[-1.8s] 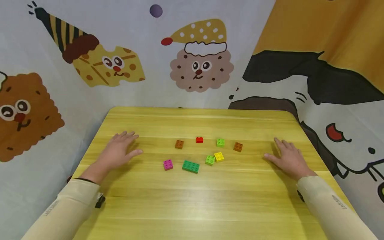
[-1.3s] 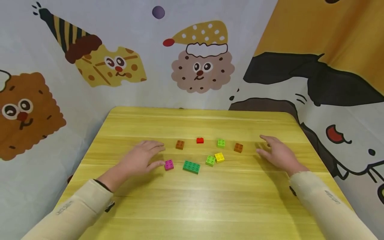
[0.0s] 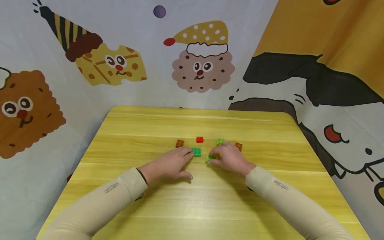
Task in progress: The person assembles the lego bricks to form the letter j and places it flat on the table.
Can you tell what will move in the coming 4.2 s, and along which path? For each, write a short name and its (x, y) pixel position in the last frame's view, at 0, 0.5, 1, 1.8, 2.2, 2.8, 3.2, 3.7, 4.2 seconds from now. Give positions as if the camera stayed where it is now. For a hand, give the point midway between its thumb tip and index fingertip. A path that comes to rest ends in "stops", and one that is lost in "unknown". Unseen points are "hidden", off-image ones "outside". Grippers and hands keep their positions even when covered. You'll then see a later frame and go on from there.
lime green square lego brick: (209, 159) (206, 151) (202, 151) stops
pink square lego brick: hidden hidden hidden hidden hidden hidden (169, 163) (173, 160) (187, 151)
left hand: (194, 166) (195, 164) (195, 165) (195, 165) (196, 166) (195, 165) (177, 164) (179, 164) (192, 154)
right hand: (210, 161) (205, 153) (201, 152) stops

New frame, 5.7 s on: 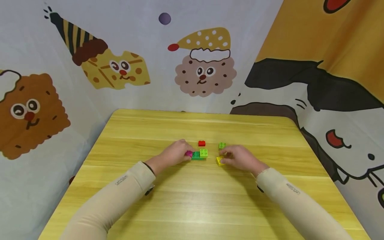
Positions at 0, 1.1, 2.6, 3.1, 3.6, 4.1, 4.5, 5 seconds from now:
yellow square lego brick: (220, 161) (205, 150) (204, 152) stops
brown square lego brick: (240, 151) (240, 151) (240, 151) (240, 151) (240, 151) (240, 150) (231, 144) (207, 145)
right hand: (221, 159) (206, 152) (204, 152) (213, 142) (237, 145) (242, 154) (233, 148) (210, 149)

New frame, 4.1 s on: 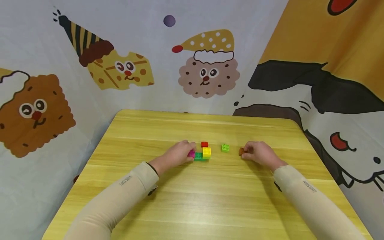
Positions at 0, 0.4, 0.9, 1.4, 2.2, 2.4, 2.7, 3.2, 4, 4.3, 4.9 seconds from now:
brown square lego brick: (242, 151) (234, 145) (210, 145) (207, 150) stops
right hand: (245, 155) (236, 149) (212, 150) (209, 152) (209, 143) (212, 140) (210, 143) (209, 146) (207, 147) stops

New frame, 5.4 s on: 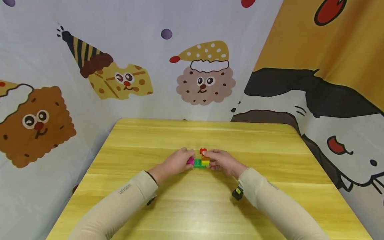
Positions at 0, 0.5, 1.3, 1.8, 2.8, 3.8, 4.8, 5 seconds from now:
brown square lego brick: hidden hidden (183, 155) (183, 146) (203, 153) stops
left hand: (194, 164) (194, 164) (187, 157) (187, 148) (206, 156) stops
right hand: (204, 155) (209, 150) (208, 158) (208, 159) (202, 161) (214, 158) (229, 153) (228, 154)

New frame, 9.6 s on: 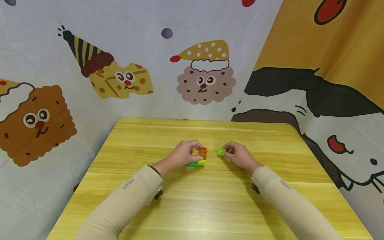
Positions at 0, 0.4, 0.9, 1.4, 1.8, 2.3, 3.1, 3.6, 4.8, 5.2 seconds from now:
lime green square lego brick: (221, 152) (222, 151) (223, 146) (217, 144) (211, 145) (210, 145) (204, 148) stops
right hand: (224, 152) (225, 151) (225, 147) (219, 145) (213, 147) (213, 146) (207, 150) (206, 150) (202, 146) (203, 146)

